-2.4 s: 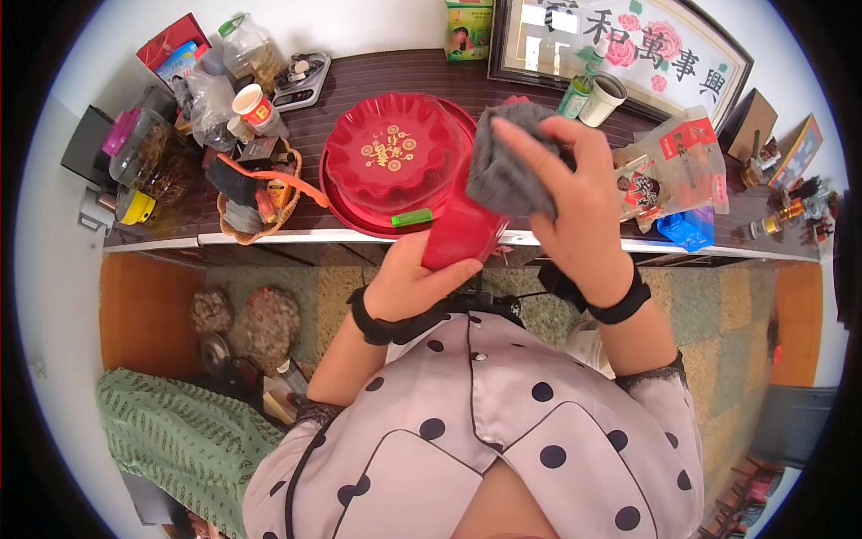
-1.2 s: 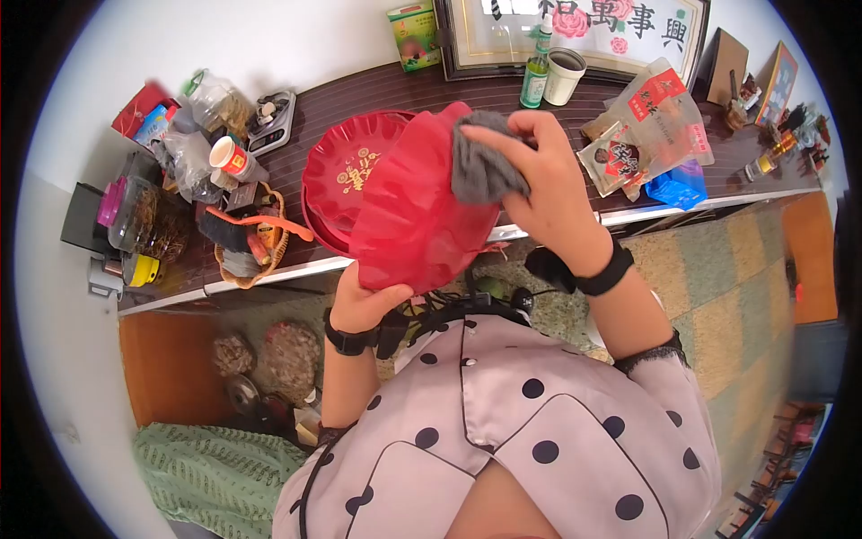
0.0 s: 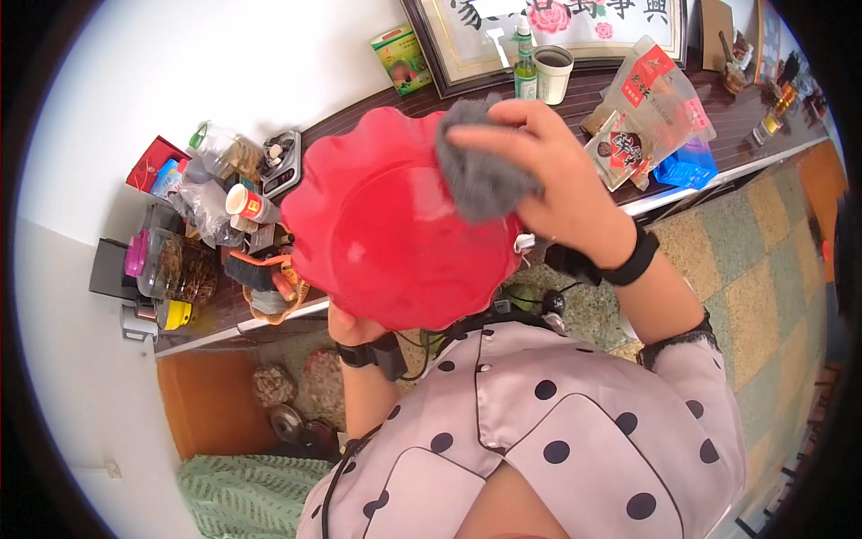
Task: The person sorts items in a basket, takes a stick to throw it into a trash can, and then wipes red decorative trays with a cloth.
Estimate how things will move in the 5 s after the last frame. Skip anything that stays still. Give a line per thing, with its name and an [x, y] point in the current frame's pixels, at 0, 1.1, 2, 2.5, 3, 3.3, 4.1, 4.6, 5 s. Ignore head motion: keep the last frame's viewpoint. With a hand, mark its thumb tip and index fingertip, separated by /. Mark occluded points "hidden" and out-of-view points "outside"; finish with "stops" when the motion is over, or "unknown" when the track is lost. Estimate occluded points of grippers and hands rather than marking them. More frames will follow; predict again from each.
red scalloped tray: [400, 222] [378, 203] [372, 196] [357, 199] [370, 205] [368, 208] [355, 211] [340, 220] [349, 224]
gray cloth: [480, 164] [503, 164] [456, 203] [487, 217] [446, 219] [451, 264] [449, 298] [408, 260] [448, 287]
left hand: [340, 320]/[351, 250] [297, 315]/[307, 256] [301, 273]/[315, 230] [291, 283]/[298, 245] [318, 264]/[337, 221] [309, 263]/[326, 224] [303, 252]/[335, 205] [346, 252]/[413, 214] [326, 250]/[362, 206]
right hand: [512, 183]/[470, 145] [531, 175]/[490, 135] [492, 224]/[450, 172] [510, 233]/[486, 195] [479, 239]/[442, 191] [480, 271]/[443, 241] [479, 298]/[443, 287] [430, 261]/[400, 232] [478, 287]/[441, 279]

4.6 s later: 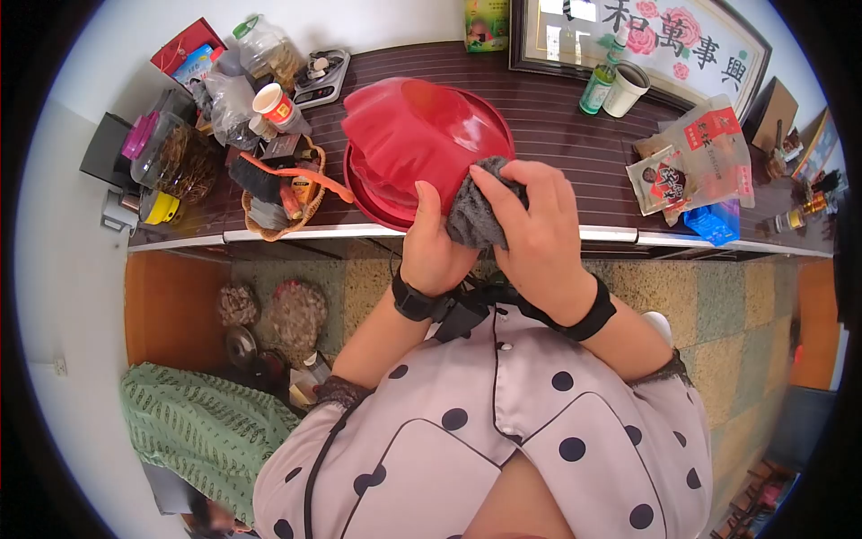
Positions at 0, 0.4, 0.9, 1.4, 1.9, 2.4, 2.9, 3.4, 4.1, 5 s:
red scalloped tray: [418, 140] [426, 148] [460, 154] [475, 135] [457, 152] [492, 152] [628, 116] [583, 152] stops
gray cloth: [480, 208] [503, 250] [556, 185] [476, 225] [549, 181] [593, 221] [685, 199] [573, 190] [652, 200] [513, 196]
left hand: [406, 177]/[487, 164] [386, 168]/[440, 136] [438, 212]/[467, 168] [501, 237]/[503, 192] [434, 236]/[450, 187] [381, 205]/[420, 156] [448, 182]/[475, 178] [437, 202]/[459, 193] [479, 222]/[491, 194] [476, 162]/[484, 151]
right hand: [499, 217]/[484, 175] [530, 259]/[502, 239] [560, 198]/[565, 146] [499, 241]/[478, 210] [554, 198]/[556, 161] [618, 184]/[587, 175] [662, 194]/[665, 156] [578, 210]/[577, 183] [709, 178]/[682, 166] [559, 224]/[563, 188]

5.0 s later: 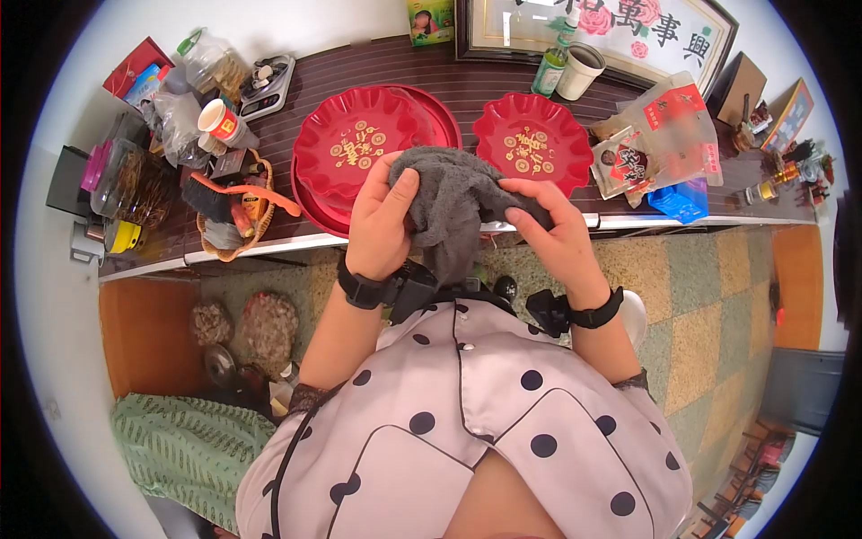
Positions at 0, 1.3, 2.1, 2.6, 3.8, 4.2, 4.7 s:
gray cloth: [453, 199] [492, 211] [431, 184] [457, 199] [502, 211] [575, 218] [590, 225]
left hand: [408, 169]/[418, 155] [446, 193]/[441, 178] [357, 147]/[410, 124] [394, 188]/[419, 148] [439, 208]/[450, 189] [306, 123]/[290, 123] [313, 157]/[289, 150]
right hand: [506, 224]/[508, 185] [549, 197]/[535, 180] [511, 258]/[509, 212] [512, 233]/[509, 201] [491, 224]/[501, 188] [567, 224]/[581, 198] [583, 233]/[597, 211]

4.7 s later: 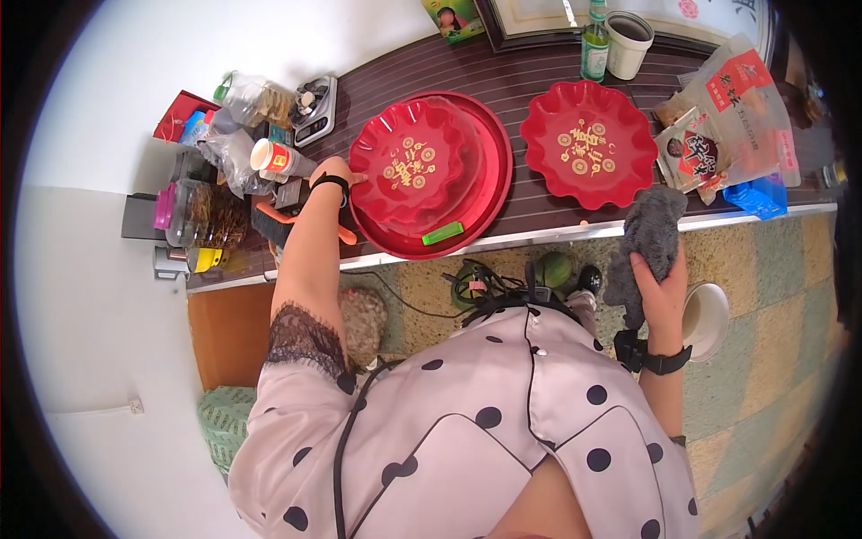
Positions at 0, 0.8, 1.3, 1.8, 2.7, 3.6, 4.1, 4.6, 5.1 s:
red scalloped tray: [411, 158] [396, 163] [353, 137] [427, 173] [486, 196] [505, 215] [496, 211] [497, 212] [523, 221]
gray cloth: [646, 245] [618, 245] [615, 256] [603, 262] [487, 274] [498, 171] [496, 172] [513, 167] [464, 249]
left hand: [365, 181]/[341, 175] [347, 175]/[337, 186] [328, 183]/[324, 164] [404, 235]/[389, 191] [444, 280]/[413, 216] [458, 297]/[436, 228] [454, 292]/[422, 215] [455, 294]/[432, 217] [461, 300]/[454, 225]
right hand: [637, 255]/[656, 226] [608, 260]/[629, 221] [606, 272]/[630, 228] [601, 277]/[630, 208] [522, 292]/[486, 270] [522, 194]/[498, 150] [514, 201]/[488, 164] [526, 182]/[505, 130] [479, 266]/[456, 224]

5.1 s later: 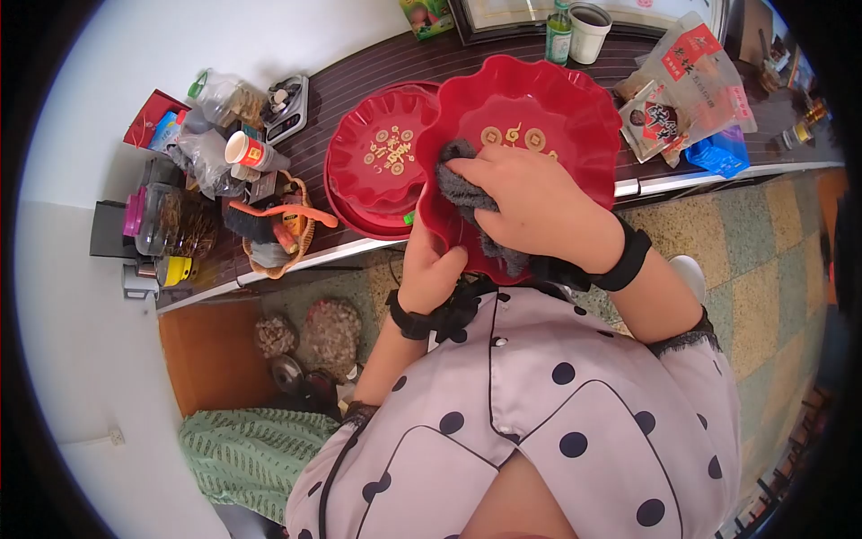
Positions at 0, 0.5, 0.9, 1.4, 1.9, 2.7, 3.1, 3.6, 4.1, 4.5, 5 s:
red scalloped tray: [517, 162] [506, 157] [515, 164] [512, 169] [487, 151] [481, 153] [456, 142] [456, 142] [459, 137] [440, 143] [483, 171]
gray cloth: [465, 189] [479, 151] [481, 151] [515, 130] [497, 141] [497, 120] [508, 135] [558, 104] [546, 136] [510, 161] [541, 190]
left hand: [459, 254]/[447, 180] [445, 253]/[431, 186] [457, 248]/[438, 178] [455, 249]/[431, 182] [450, 249]/[416, 179] [438, 246]/[401, 177] [421, 241]/[377, 182] [421, 243]/[379, 184] [420, 245]/[380, 182] [403, 247]/[363, 192] [414, 250]/[387, 189]
right hand: [481, 204]/[456, 165] [488, 166]/[472, 122] [499, 143]/[474, 76] [521, 135]/[507, 92] [507, 160]/[497, 113] [508, 122]/[504, 79] [510, 120]/[508, 85] [569, 62]/[574, 31] [547, 115]/[545, 83] [519, 158]/[499, 130] [553, 178]/[552, 171]

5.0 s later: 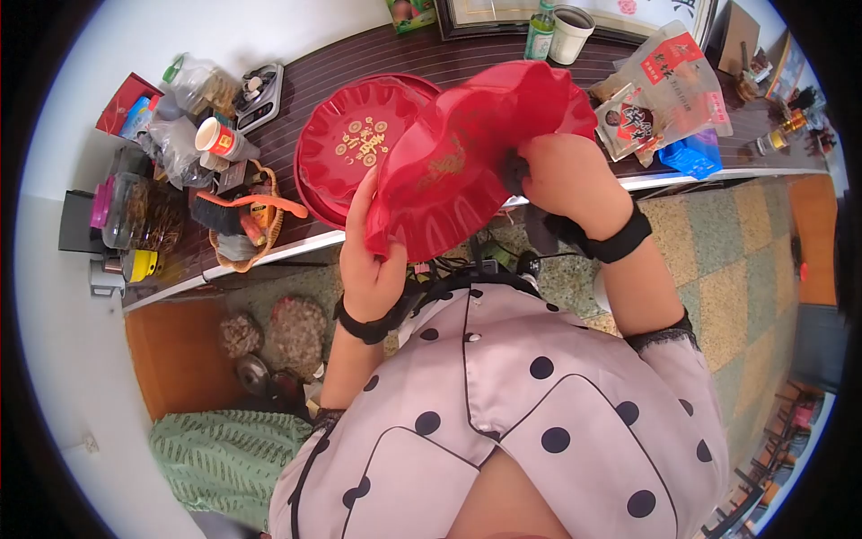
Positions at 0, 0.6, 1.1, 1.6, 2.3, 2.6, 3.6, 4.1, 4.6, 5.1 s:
red scalloped tray: [465, 159] [421, 130] [375, 130] [416, 138] [454, 143] [430, 124] [458, 135] [469, 132] [422, 125] [391, 118]
gray cloth: [520, 182] [484, 181] [466, 183] [446, 235] [443, 265] [469, 262] [423, 247] [415, 204] [475, 215] [542, 153]
left hand: [391, 239]/[366, 175] [365, 233]/[329, 182] [348, 223]/[322, 190] [359, 221]/[333, 184] [376, 203]/[362, 172] [346, 197]/[342, 163] [370, 202]/[414, 185] [390, 202]/[411, 171] [344, 200]/[348, 173] [315, 193]/[330, 168]
right hand: [533, 171]/[532, 163] [505, 196]/[484, 157] [491, 206]/[463, 158] [472, 241]/[440, 202] [451, 262]/[429, 240] [486, 252]/[447, 232] [440, 255]/[416, 232] [433, 214]/[408, 176] [493, 219]/[472, 187] [542, 138]/[550, 109]

